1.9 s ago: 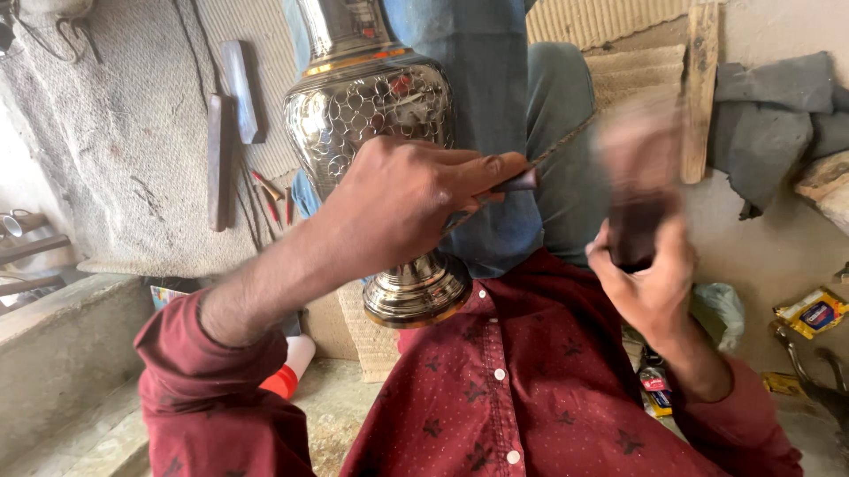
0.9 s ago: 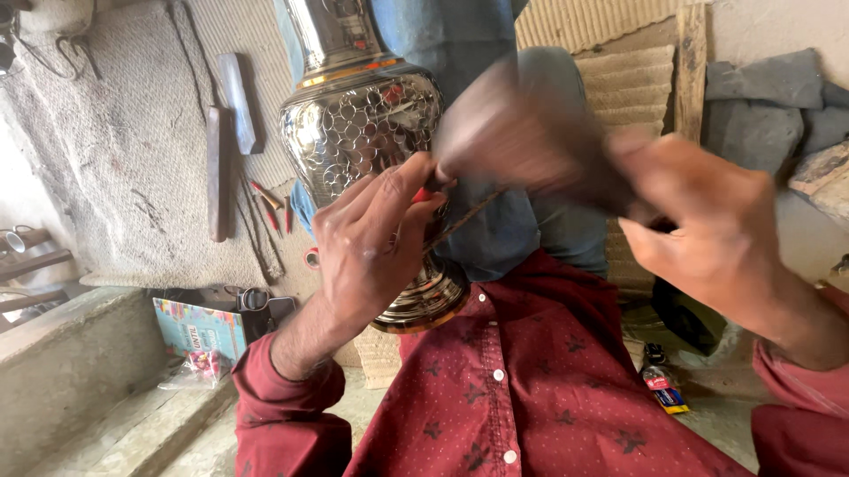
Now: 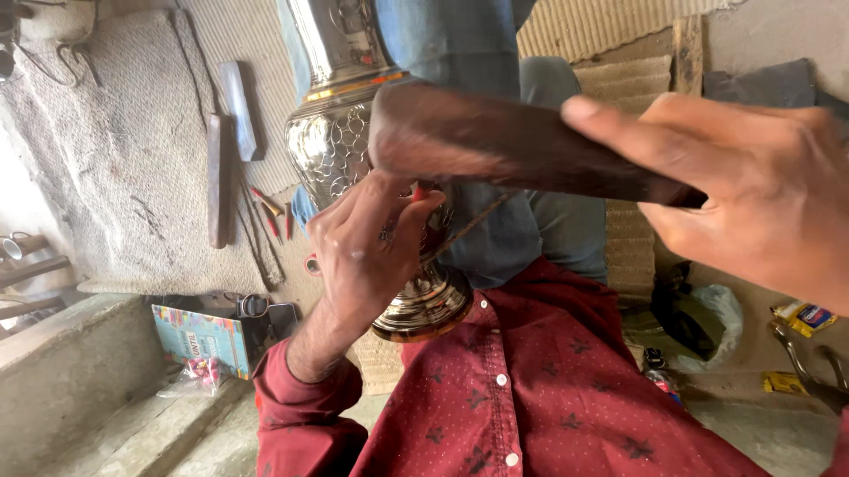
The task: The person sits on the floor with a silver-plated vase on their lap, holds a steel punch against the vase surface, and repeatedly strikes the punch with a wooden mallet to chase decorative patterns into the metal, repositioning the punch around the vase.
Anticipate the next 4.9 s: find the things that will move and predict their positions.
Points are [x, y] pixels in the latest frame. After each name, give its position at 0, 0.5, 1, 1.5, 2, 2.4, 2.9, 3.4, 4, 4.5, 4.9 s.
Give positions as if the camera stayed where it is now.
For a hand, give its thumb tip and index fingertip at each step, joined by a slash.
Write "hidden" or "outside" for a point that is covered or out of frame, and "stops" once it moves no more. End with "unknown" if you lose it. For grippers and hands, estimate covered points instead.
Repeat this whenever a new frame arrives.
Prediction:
dark wooden mallet: [533, 148] [587, 167] [654, 234] [597, 162] [520, 148] [492, 158] [564, 111] [610, 172] [664, 221] [575, 151] [496, 146]
steel punch with red grip: [418, 192] [473, 177] [495, 220] [475, 180] [397, 210] [409, 197] [425, 180] [485, 186] [493, 211] [451, 178] hidden
left hand: [425, 197]/[409, 188] [459, 195]/[480, 151] [476, 238]/[534, 208] [453, 198]/[484, 156] [408, 211]/[397, 194] [397, 210]/[357, 201] [428, 194]/[416, 170] [469, 204]/[504, 165] [468, 229]/[529, 198] [442, 197]/[455, 147] [409, 206]/[393, 204]
right hand: [647, 190]/[585, 100] [604, 232]/[630, 156] [593, 260]/[635, 233] [625, 224]/[658, 147] [676, 174]/[578, 124] [659, 153]/[571, 117] [662, 177]/[622, 73] [608, 235]/[652, 163] [601, 245]/[650, 214] [620, 196]/[641, 126] [666, 165]/[559, 112]

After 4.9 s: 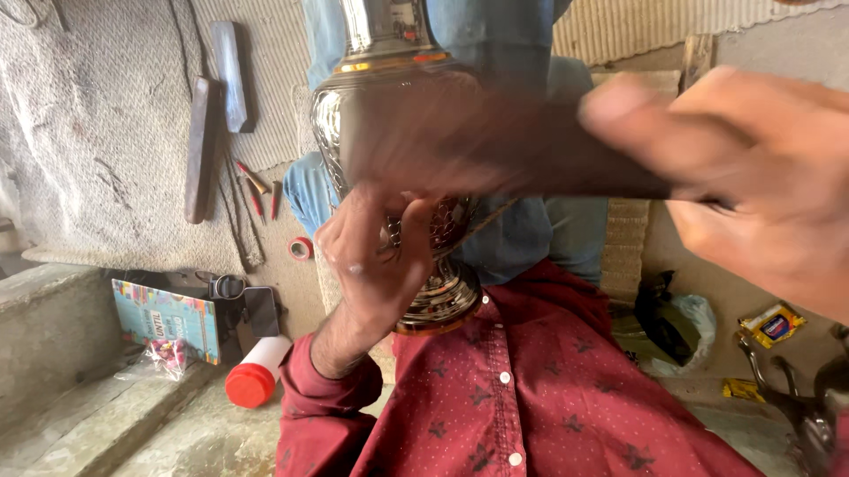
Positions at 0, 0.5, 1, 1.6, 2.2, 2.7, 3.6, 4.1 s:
dark wooden mallet: [524, 143] [501, 167] [492, 170] [539, 131] [810, 134] [562, 128] [714, 233] [815, 197]
steel punch with red grip: hidden hidden hidden [422, 186] [475, 179] [431, 183] [550, 447] [463, 116]
left hand: [422, 196]/[408, 193] [401, 205]/[352, 194] [408, 199]/[388, 198] [433, 188]/[417, 176] [457, 196]/[486, 151] [441, 185]/[434, 159] [525, 432]/[571, 446] [477, 163]/[461, 75]
right hand: [686, 178]/[603, 116] [701, 154]/[546, 136] [700, 159]/[533, 134] [698, 175]/[614, 85] [688, 194]/[716, 157] [685, 178]/[631, 70] [555, 245]/[640, 177] [642, 260]/[714, 207]

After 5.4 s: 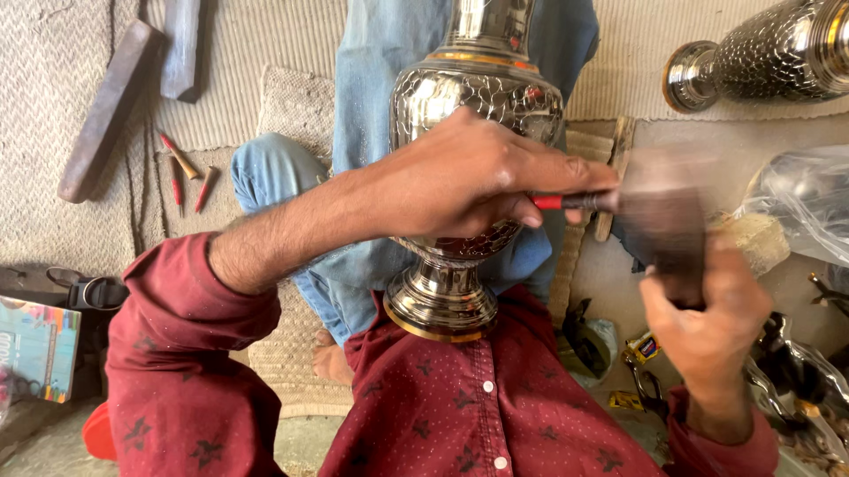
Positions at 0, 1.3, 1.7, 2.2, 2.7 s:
dark wooden mallet: [667, 228] [766, 287] [739, 130] [592, 129] [789, 173]
steel punch with red grip: [560, 201] [564, 227] [527, 178] [449, 193] [547, 186]
left hand: [539, 226]/[618, 171] [530, 227]/[627, 218] [512, 186]/[538, 134] [475, 197]/[443, 174] [533, 203]/[572, 145]
right hand: [656, 275]/[728, 244] [663, 276]/[703, 256] [715, 225]/[744, 151] [781, 165]/[653, 116] [746, 233]/[803, 187]

